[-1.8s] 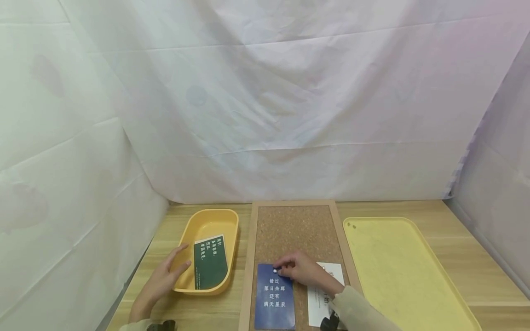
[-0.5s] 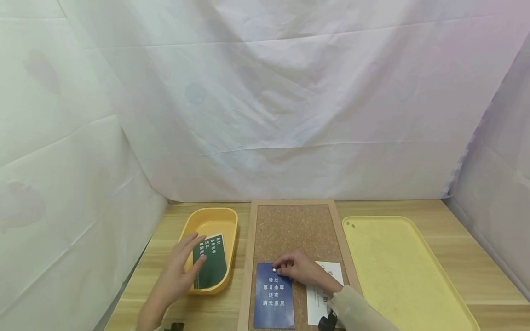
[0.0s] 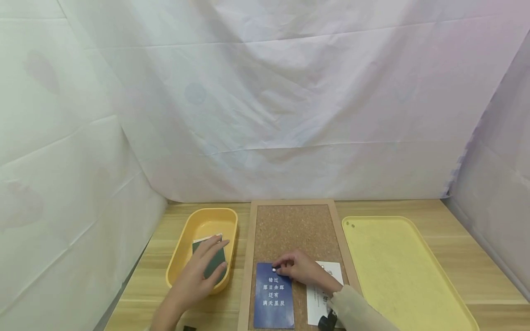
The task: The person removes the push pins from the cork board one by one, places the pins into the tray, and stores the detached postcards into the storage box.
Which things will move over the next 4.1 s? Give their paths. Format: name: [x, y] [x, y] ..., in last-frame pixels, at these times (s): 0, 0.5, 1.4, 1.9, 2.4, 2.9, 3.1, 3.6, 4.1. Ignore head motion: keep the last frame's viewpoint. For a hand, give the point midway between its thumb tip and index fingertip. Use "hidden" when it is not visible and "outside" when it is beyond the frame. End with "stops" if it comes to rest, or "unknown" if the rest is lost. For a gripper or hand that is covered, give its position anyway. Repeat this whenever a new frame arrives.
left hand: [227, 256] [248, 266] [276, 300] [282, 312] stops

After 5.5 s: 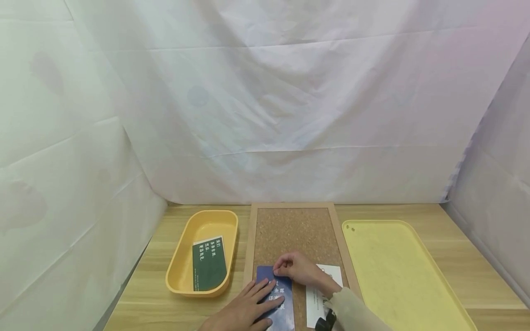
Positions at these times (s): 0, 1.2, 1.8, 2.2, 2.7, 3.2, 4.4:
right hand: [275, 275] [283, 268] [294, 262] [299, 260] [307, 256] [314, 254] [337, 248]

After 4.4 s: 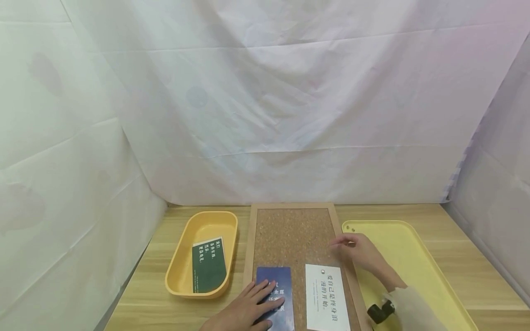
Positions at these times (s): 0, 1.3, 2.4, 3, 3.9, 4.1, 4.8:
right hand: [337, 248] [357, 244] [359, 244] [359, 243] [340, 241] [337, 243] [318, 252]

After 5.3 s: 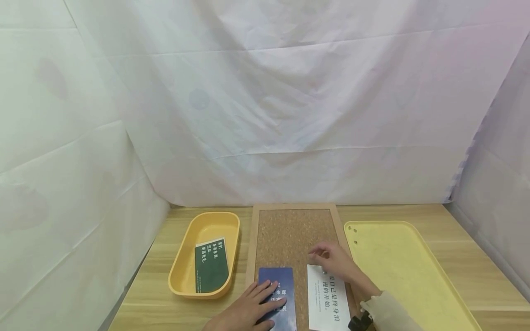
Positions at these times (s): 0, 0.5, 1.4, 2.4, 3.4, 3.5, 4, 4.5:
right hand: [310, 258] [304, 263] [292, 271] [288, 274] [285, 274] [283, 276] [281, 286] [280, 285]

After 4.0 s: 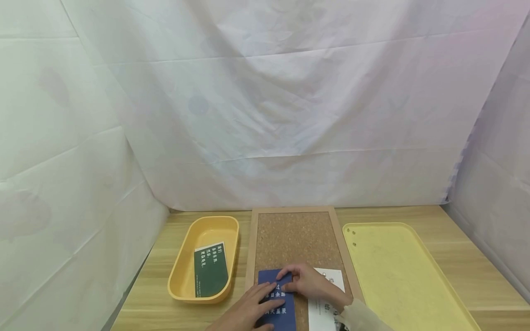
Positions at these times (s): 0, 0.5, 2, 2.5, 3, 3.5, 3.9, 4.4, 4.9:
left hand: [283, 318] [283, 316] [256, 278] [241, 268] [227, 260] [217, 256] [205, 253] [194, 252] [186, 255]

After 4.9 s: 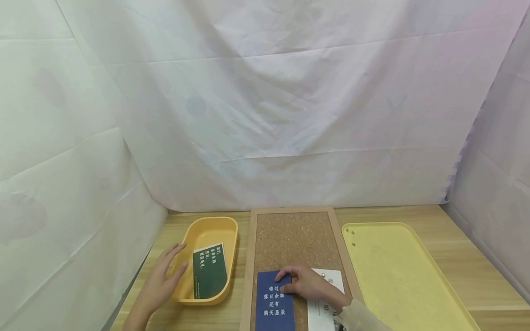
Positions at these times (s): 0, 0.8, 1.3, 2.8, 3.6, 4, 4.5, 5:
blue postcard with white text: [275, 303] [275, 302] [275, 302] [276, 302] [275, 302] [273, 299] [269, 295] [260, 284]

